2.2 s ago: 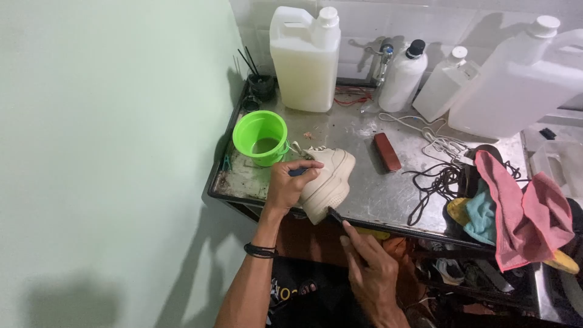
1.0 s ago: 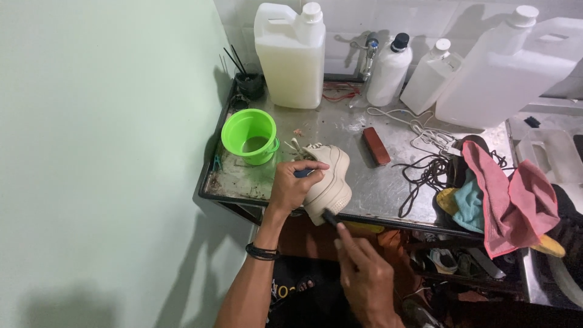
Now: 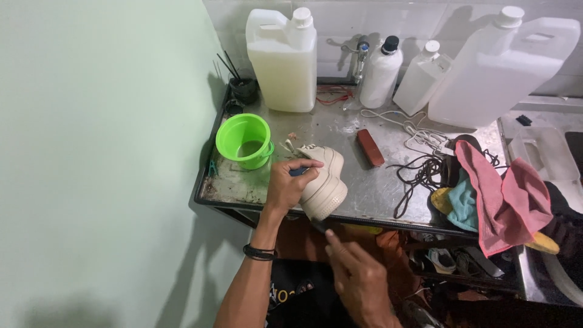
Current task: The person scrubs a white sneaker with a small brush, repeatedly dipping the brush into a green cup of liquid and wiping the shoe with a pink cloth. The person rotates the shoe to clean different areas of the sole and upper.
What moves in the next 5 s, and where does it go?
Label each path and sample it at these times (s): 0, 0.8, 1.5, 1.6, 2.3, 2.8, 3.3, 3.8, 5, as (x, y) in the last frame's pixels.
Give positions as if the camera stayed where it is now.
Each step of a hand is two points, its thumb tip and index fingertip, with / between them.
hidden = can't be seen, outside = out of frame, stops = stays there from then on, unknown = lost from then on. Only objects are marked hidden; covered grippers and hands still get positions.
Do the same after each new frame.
white sneaker: (322, 181) (324, 180) (319, 163) (320, 162) (332, 155) (335, 134) (332, 122) (339, 126) (351, 173)
small black brush: (323, 230) (328, 226) (505, 206) (497, 209) (340, 173) (368, 101) (315, 184) (337, 180) hidden
pink cloth: (505, 202) (505, 202) (500, 193) (500, 196) (379, 146) (361, 164) (356, 143) (342, 154) (528, 192)
left hand: (317, 171)/(322, 164) (319, 169)/(324, 163) (313, 147)/(317, 141) (313, 143)/(317, 136) (339, 127)/(341, 124) (345, 115)/(343, 115) (331, 106)/(335, 100) (332, 108)/(337, 103) (337, 181)/(337, 162)
right hand: (329, 252)/(328, 231) (334, 249)/(333, 227) (481, 205)/(497, 221) (484, 215)/(492, 219) (352, 160)/(353, 148) (358, 108)/(361, 116) (331, 183)/(326, 175) (342, 182)/(344, 158) (455, 199)/(447, 192)

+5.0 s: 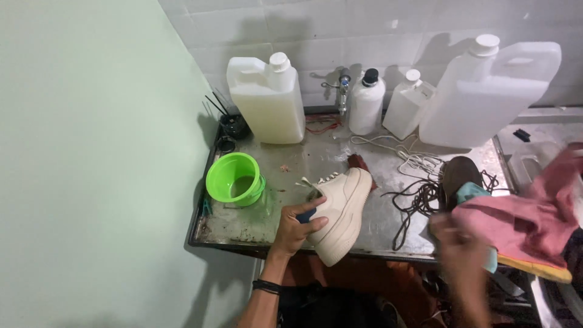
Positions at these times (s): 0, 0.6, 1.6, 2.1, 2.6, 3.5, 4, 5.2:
white sneaker: (339, 211) (323, 224) (344, 209) (337, 208) (331, 219) (338, 215) (336, 212) (354, 268)
small black brush: hidden (368, 225) (267, 194) (227, 182) (321, 202) (341, 274) (330, 285) (442, 261)
pink cloth: (528, 217) (509, 223) stops
left hand: (325, 220)/(324, 199) (309, 245)/(301, 228) (319, 259)/(302, 259) (318, 240)/(301, 251) (322, 238)/(307, 233) (334, 234)/(307, 242) (334, 233)/(306, 242) (367, 297)/(358, 254)
right hand: (453, 227)/(444, 219) (363, 237)/(363, 226) (239, 181)/(240, 180) (237, 180)/(238, 178) (326, 218)/(324, 215) (348, 301)/(346, 281) (341, 304)/(339, 290) (442, 291)/(446, 285)

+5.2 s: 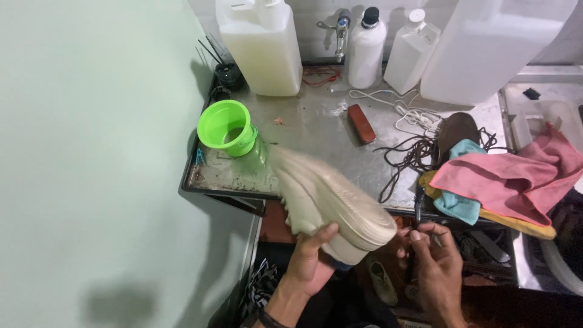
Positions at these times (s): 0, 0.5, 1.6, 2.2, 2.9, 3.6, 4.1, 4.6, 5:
white sneaker: (328, 205) (257, 215) (225, 187) (232, 187) (229, 191) (229, 188) (237, 188) (242, 188) (238, 183)
small black brush: (418, 208) (358, 215) (306, 170) (307, 162) (299, 167) (309, 167) stops
left hand: (335, 229)/(334, 196) (326, 222)/(312, 202) (289, 178)/(287, 173) (288, 177)/(294, 177) (288, 178)/(293, 178) (286, 174)/(279, 171) (289, 177)/(284, 173) (291, 177)/(293, 174) (286, 172)/(274, 166)
right hand: (414, 235)/(419, 231) (364, 236)/(360, 226) (313, 176)/(305, 194) (313, 167)/(304, 186) (309, 170)/(301, 188) (313, 170)/(306, 190) stops

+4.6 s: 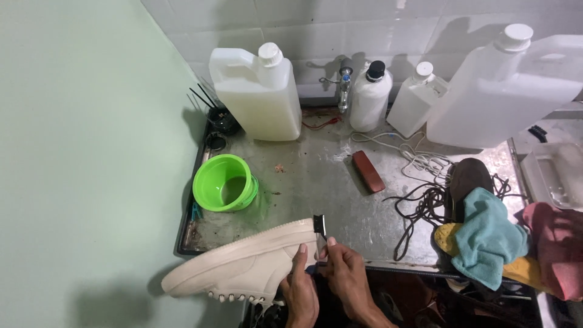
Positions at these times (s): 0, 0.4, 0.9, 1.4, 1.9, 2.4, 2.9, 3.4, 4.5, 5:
white sneaker: (248, 261) (244, 257) (250, 252) (247, 251) (241, 253) (247, 248) (251, 245) (249, 243) (244, 247) (248, 250)
left hand: (302, 247)/(302, 238) (297, 243)/(282, 231) (299, 242)/(294, 234) (294, 241)/(282, 229) (301, 243)/(302, 239) (296, 240)/(289, 233) (287, 240)/(274, 226) (287, 239)/(284, 228) (290, 241)/(273, 224) (293, 245)/(277, 229)

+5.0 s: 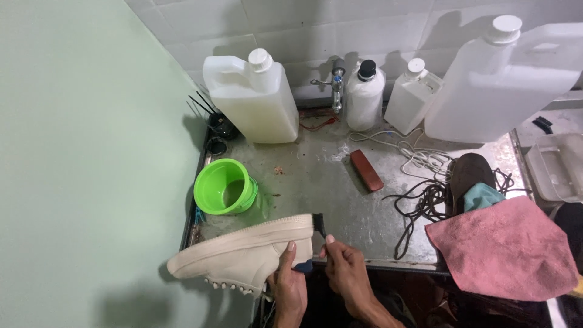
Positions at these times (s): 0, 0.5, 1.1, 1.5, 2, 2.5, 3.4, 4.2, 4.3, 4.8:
white sneaker: (246, 252) (260, 255) (278, 259) (283, 254) (261, 251) (243, 253) (244, 259) (232, 258) (230, 262) (225, 267)
small black brush: (323, 232) (336, 232) (349, 235) (361, 227) (340, 231) (322, 238) hidden (255, 174) (289, 197) (289, 243)
left hand: (290, 246)/(275, 231) (299, 247)/(288, 232) (323, 247)/(309, 234) (327, 243)/(309, 227) (306, 243)/(299, 228) (285, 248)/(280, 232) (288, 261)/(279, 251) (276, 249)/(284, 252) (276, 250)/(283, 252) (286, 248)/(292, 247)
right hand: (328, 238)/(322, 261) (340, 234)/(335, 259) (360, 237)/(354, 261) (365, 231)/(359, 254) (345, 235)/(338, 258) (327, 239)/(319, 263) (241, 182)/(240, 182) (268, 190)/(265, 191) (298, 211)/(295, 217) (299, 255)/(289, 259)

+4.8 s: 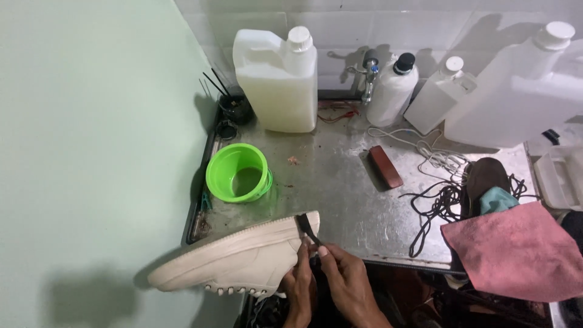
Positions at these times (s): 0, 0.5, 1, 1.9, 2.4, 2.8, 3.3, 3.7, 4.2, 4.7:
left hand: (306, 240)/(311, 239) (302, 244)/(298, 237) (301, 243)/(316, 254) (297, 244)/(299, 239) (296, 246)/(293, 238) (297, 247)/(293, 238) (295, 246)/(302, 246) (295, 248)/(300, 247) (297, 248)/(293, 240) (297, 248)/(310, 254)
right hand: (325, 249)/(311, 251) (323, 249)/(314, 253) (328, 250)/(320, 255) (324, 250)/(316, 251) (326, 247)/(318, 252) (321, 249)/(311, 256) (321, 247)/(313, 253) (324, 250)/(319, 264) (325, 248)/(317, 256) (324, 253)/(318, 248)

